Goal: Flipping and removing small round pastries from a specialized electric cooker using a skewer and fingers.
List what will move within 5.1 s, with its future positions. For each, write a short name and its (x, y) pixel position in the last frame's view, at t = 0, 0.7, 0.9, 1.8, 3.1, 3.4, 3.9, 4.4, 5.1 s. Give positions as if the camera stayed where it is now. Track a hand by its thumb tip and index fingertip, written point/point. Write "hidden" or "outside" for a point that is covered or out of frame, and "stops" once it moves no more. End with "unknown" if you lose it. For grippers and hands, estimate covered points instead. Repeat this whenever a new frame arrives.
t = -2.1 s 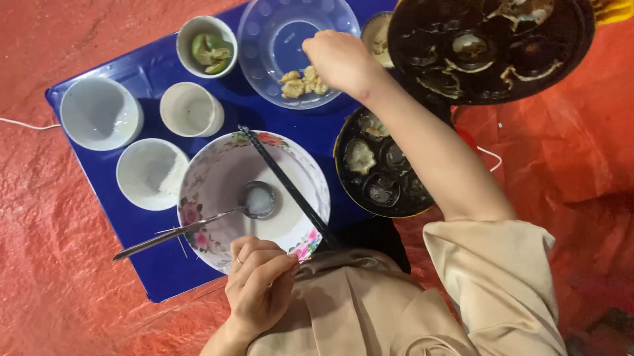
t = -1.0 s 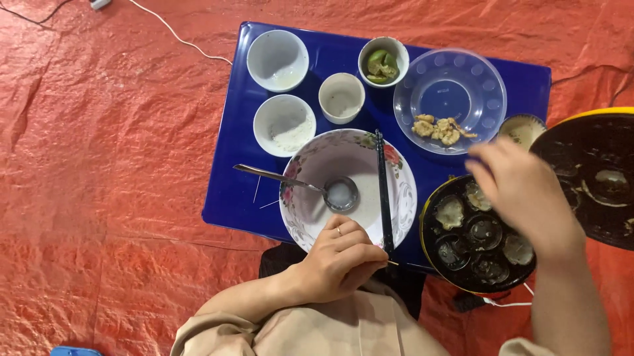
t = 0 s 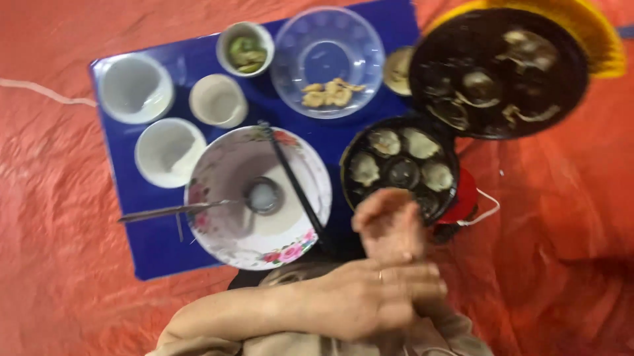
thin wooden toothpick skewer: (349, 265) (383, 277) (390, 286) (534, 109) (516, 71) (518, 70) (543, 64) (520, 110) (491, 167)
left hand: (404, 317)/(401, 311) (373, 270)/(368, 280) (379, 280)/(376, 290) (348, 285)/(352, 283) (342, 271)/(351, 272) stops
right hand: (417, 206)/(388, 205) (390, 271)/(375, 254) (395, 292)/(384, 281) (540, 119)/(541, 120) (545, 72)/(537, 74) (551, 66)/(541, 72) (561, 65)/(560, 71) (433, 174)/(434, 175) (507, 167)/(507, 159)

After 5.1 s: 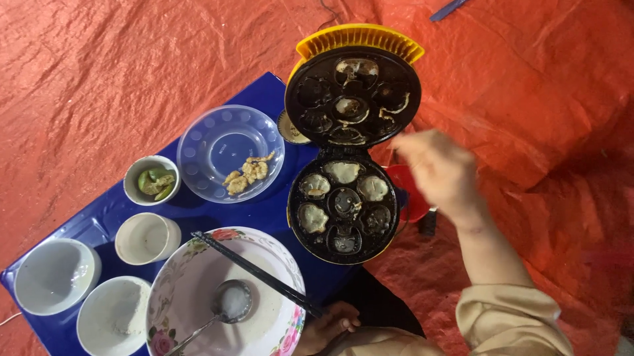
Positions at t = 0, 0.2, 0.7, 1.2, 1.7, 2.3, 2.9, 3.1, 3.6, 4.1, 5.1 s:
thin wooden toothpick skewer: (391, 156) (425, 102) (408, 97) (410, 102) (406, 100) (395, 112) (391, 112) (391, 112) (393, 112) (370, 155) (351, 186)
right hand: (402, 149)/(397, 143) (438, 101)/(434, 102) (415, 95)/(416, 103) (419, 106)/(417, 109) (412, 105)/(412, 108) (408, 111)/(401, 104) (413, 104)/(402, 109) (412, 103)/(405, 116) (403, 117)/(404, 115) (374, 153)/(374, 158) (361, 184)/(361, 185)

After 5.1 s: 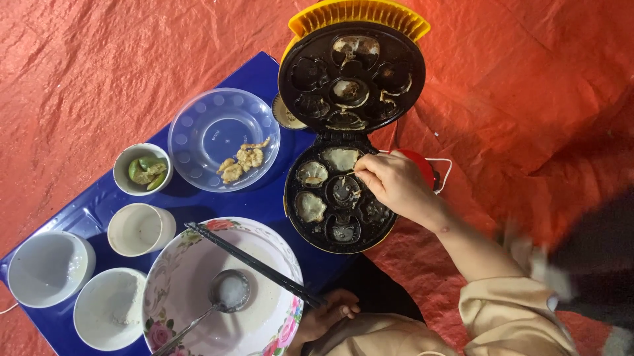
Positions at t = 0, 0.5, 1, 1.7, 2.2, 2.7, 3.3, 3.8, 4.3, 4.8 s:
thin wooden toothpick skewer: (349, 174) (358, 163) (363, 159) (372, 152) (366, 94) hidden hidden (350, 122) (353, 118) (348, 122)
right hand: (360, 171)/(359, 172) (371, 162)/(365, 160) (370, 174)/(370, 171) (373, 159)/(374, 157) (398, 104)/(404, 88) (385, 95)/(389, 84) (397, 86)/(398, 85) (354, 177)/(352, 176) (392, 84)/(420, 89) (407, 82)/(413, 86)

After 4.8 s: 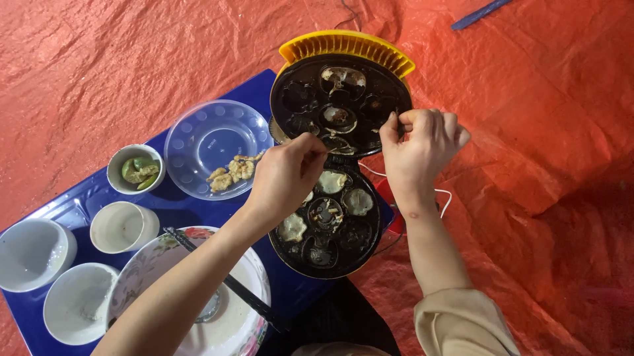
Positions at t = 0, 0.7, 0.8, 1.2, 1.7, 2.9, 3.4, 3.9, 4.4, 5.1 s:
thin wooden toothpick skewer: (335, 150) (333, 152) (334, 152) (339, 151) (330, 154) (354, 150) (337, 152) (323, 153) (343, 130) (323, 136)
left hand: (320, 158)/(322, 154) (318, 157)/(322, 153) (319, 158)/(322, 154) (326, 159)/(327, 153) (315, 160)/(319, 156) (342, 157)/(346, 153) (322, 160)/(324, 154) (310, 160)/(313, 156) (328, 134)/(329, 133) (309, 144)/(307, 143)
right hand: (398, 118)/(402, 123) (332, 195)/(336, 197) (336, 194)/(341, 196) (383, 110)/(406, 119) (403, 112)/(401, 116) (380, 132)/(380, 139) (369, 166)/(375, 169) (388, 130)/(390, 137) (367, 136)/(359, 130) (363, 126)/(357, 128)

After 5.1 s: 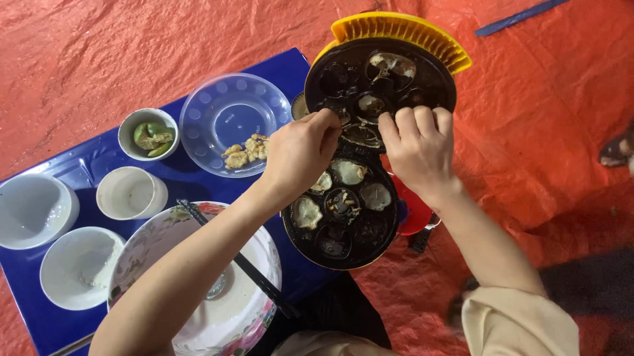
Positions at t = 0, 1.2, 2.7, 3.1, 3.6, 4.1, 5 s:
thin wooden toothpick skewer: (352, 125) (340, 136) (332, 139) (331, 140) stops
left hand: (336, 131)/(334, 129) (327, 143)/(329, 139) (319, 146)/(322, 143) stops
right hand: (398, 119)/(387, 121) (377, 165)/(374, 162) (380, 124)/(378, 120) (373, 145)/(370, 140) (367, 125)/(368, 122) (367, 120)/(369, 120) (372, 133)/(372, 136)

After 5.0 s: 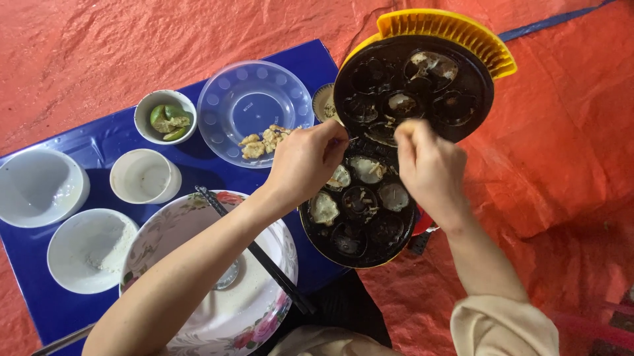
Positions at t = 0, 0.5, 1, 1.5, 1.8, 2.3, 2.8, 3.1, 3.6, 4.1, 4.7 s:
right hand: (400, 134)/(399, 137) (389, 175)/(385, 173) (387, 122)/(392, 116) (390, 117)/(389, 119) (391, 117)/(388, 119) (372, 196)/(368, 190) (384, 185)/(385, 181) (387, 137)/(403, 140) (403, 132)/(404, 141) (392, 127)/(399, 134) (393, 122)/(397, 137)

